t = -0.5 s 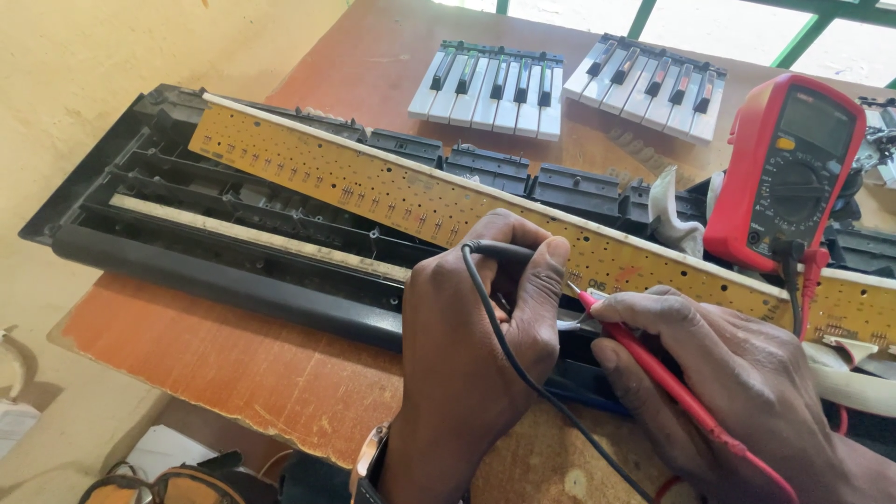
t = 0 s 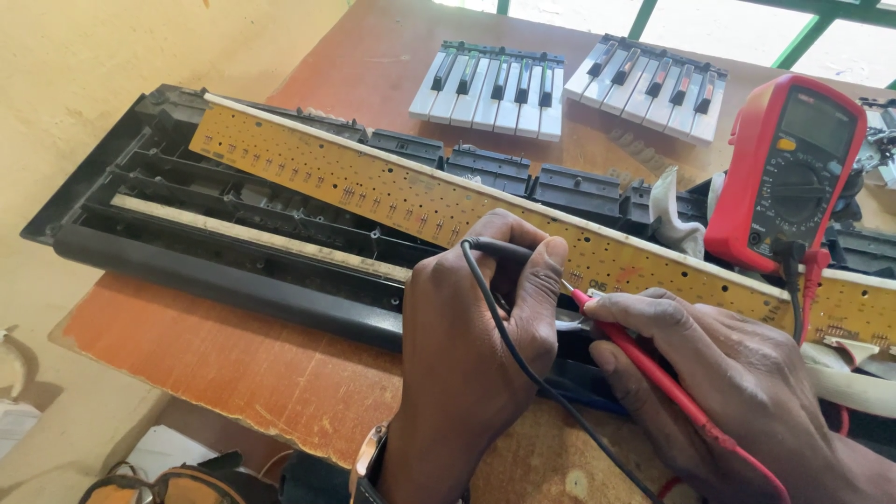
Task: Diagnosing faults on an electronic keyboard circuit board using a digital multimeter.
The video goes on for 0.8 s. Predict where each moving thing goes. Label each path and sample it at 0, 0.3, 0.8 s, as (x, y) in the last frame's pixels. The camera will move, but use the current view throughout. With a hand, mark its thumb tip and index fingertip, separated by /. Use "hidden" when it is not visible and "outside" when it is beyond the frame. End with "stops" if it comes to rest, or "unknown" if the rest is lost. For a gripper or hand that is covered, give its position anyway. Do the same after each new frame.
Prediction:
left hand: (556, 242)/(547, 281) (554, 242)/(544, 284) (564, 245)/(567, 268)

